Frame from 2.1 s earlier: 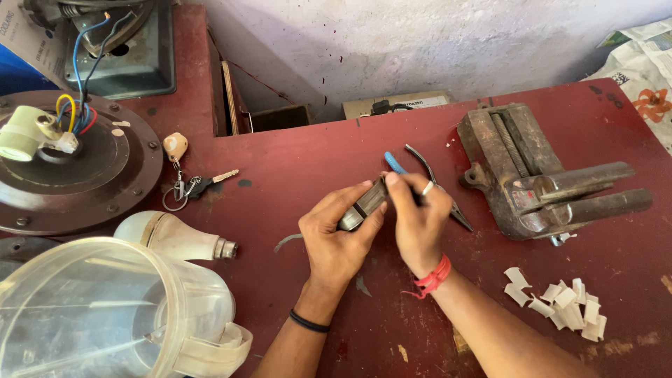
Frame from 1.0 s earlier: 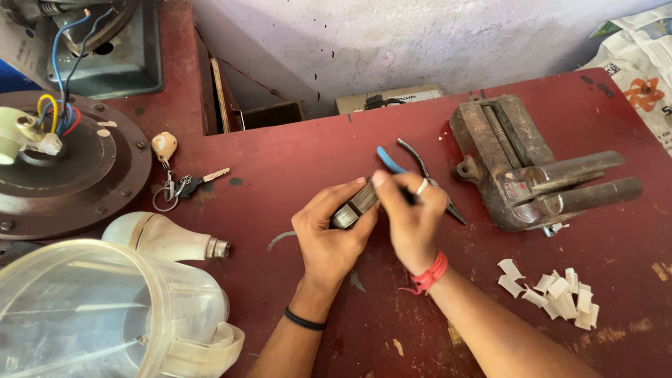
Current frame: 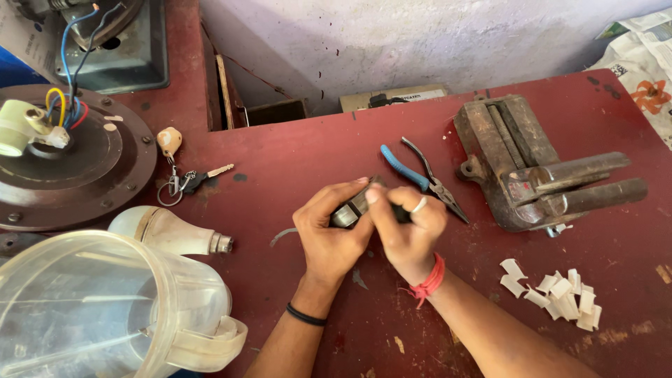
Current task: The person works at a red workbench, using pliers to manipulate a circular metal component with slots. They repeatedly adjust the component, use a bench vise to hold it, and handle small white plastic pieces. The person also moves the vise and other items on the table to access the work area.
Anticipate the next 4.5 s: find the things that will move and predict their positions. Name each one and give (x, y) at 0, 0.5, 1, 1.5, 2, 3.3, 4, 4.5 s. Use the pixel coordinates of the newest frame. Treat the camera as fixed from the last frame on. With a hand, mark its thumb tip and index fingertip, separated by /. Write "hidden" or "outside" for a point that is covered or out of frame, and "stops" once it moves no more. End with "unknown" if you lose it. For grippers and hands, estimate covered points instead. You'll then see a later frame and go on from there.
small dark green scraping tool: (400, 213) (408, 195) (409, 190) (408, 194) (401, 207) (393, 221) (411, 188) (410, 191)
right hand: (376, 186)/(380, 194) (382, 177)/(380, 193) (384, 173)/(385, 192) (383, 177)/(383, 190) (376, 189)/(379, 196) (368, 203)/(372, 201) (387, 172)/(383, 184) (387, 174)/(378, 179)

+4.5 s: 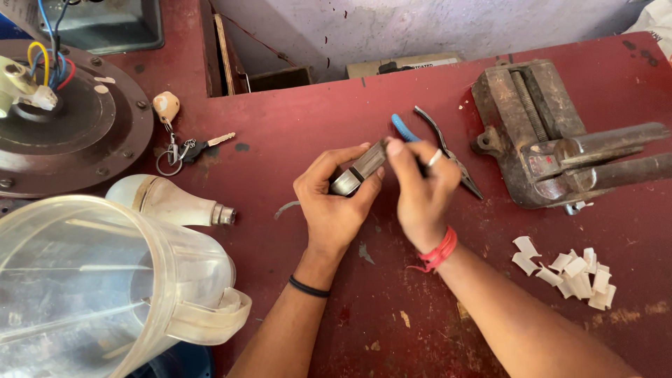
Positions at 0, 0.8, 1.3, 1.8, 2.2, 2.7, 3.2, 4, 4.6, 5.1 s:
slotted metal stator ring: (358, 170) (356, 172) (360, 174) (345, 171) (363, 184) (365, 187) (370, 181) (369, 189) (368, 185) (367, 183)
small dark green scraping tool: (422, 168) (402, 192) (408, 177) (413, 164) (413, 158) (415, 150) (418, 173) (400, 165) (408, 175) (400, 166)
left hand: (376, 170)/(365, 147) (373, 171)/(363, 146) (326, 144)/(334, 137) (332, 160)/(319, 138) (344, 175)/(340, 144) (353, 167)/(348, 127) (396, 231)/(353, 126) (385, 226)/(354, 138) (389, 220)/(353, 137) (388, 216)/(354, 137)
right hand: (398, 149)/(388, 154) (379, 170)/(376, 168) (427, 144)/(420, 143) (397, 152)/(397, 151) (398, 148)/(402, 140) (392, 132)/(398, 133) (395, 169)/(401, 166) (375, 169)/(398, 175) (381, 171)/(404, 179) (377, 165)/(399, 172)

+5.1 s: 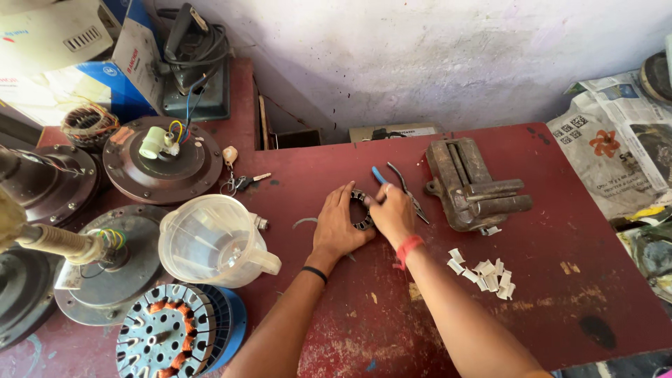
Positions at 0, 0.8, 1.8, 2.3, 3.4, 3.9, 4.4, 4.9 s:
small dark green scraping tool: (380, 201) (386, 217) (385, 215) (381, 199) (384, 220) (380, 204) (381, 223) (379, 223)
right hand: (365, 199)/(379, 205) (369, 206)/(381, 214) (367, 202)/(382, 208) (367, 205)/(379, 214) (367, 202)/(380, 209) (368, 206)/(381, 214) (367, 210)/(379, 218) (369, 218)/(380, 221)

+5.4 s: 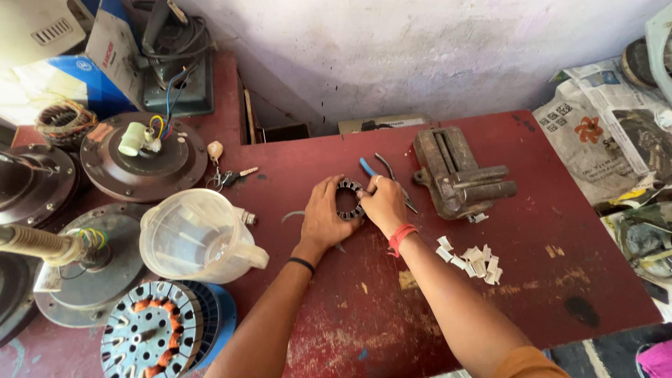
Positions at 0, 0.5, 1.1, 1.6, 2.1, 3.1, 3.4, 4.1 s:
small dark green scraping tool: (371, 192) (368, 209) (371, 208) (371, 196) (376, 200) (368, 203) (369, 208) (367, 213)

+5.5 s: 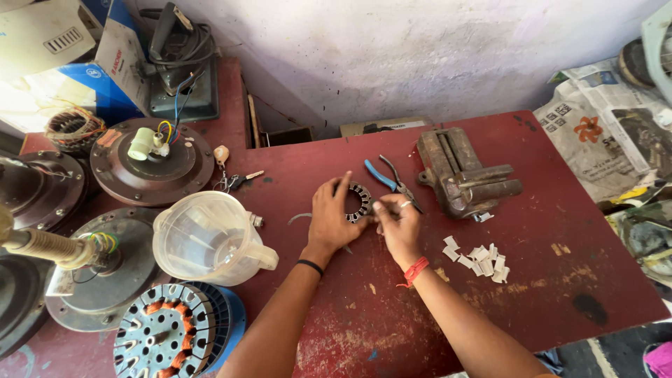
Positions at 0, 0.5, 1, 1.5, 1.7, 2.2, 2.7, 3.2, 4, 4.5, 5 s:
left hand: (366, 220)/(346, 173) (363, 225)/(356, 176) (363, 224)/(357, 179) (364, 224)/(358, 180) stops
right hand: (377, 204)/(380, 202) (364, 210)/(366, 210) (364, 212)/(367, 211) (366, 213)/(366, 212) (374, 213)/(370, 213) (371, 212)/(367, 210) (367, 211)/(368, 211) (367, 211)/(368, 211) (368, 213)/(368, 213) (368, 212)/(368, 213) (374, 209)/(370, 208)

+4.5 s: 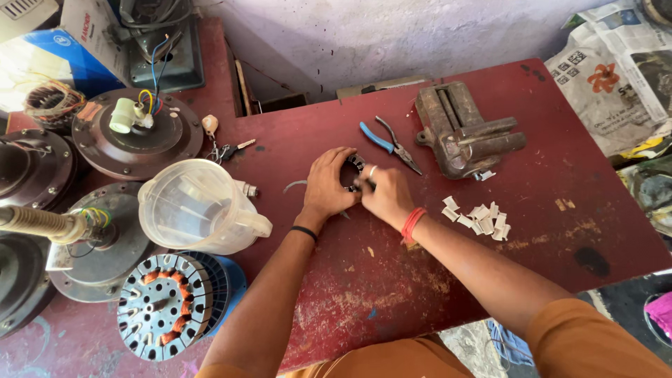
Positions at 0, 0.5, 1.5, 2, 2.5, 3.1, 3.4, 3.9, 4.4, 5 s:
slotted metal stator ring: (351, 173) (351, 172) (349, 173) (350, 175) (346, 180) (347, 184) (348, 182) (347, 184) (344, 181) (341, 184)
blue-handled needle-nose pliers: (394, 147) (394, 147) (394, 147) (384, 143) (401, 138) (371, 140) (362, 143) (365, 144) (361, 144) (359, 158)
small dark green scraping tool: (370, 185) (373, 179) (394, 184) (387, 191) stops
left hand: (356, 189)/(351, 150) (360, 191)/(351, 153) (360, 195)/(348, 149) (357, 188)/(348, 181) (353, 181)/(341, 171) stops
right hand: (362, 180)/(362, 181) (367, 177)/(363, 176) (384, 183)/(386, 186) (375, 163)/(387, 135) (390, 127)/(394, 127) (379, 126)/(363, 99) (365, 142)/(347, 105) (369, 136)/(348, 117) (372, 145)/(344, 116) (367, 164)/(339, 129)

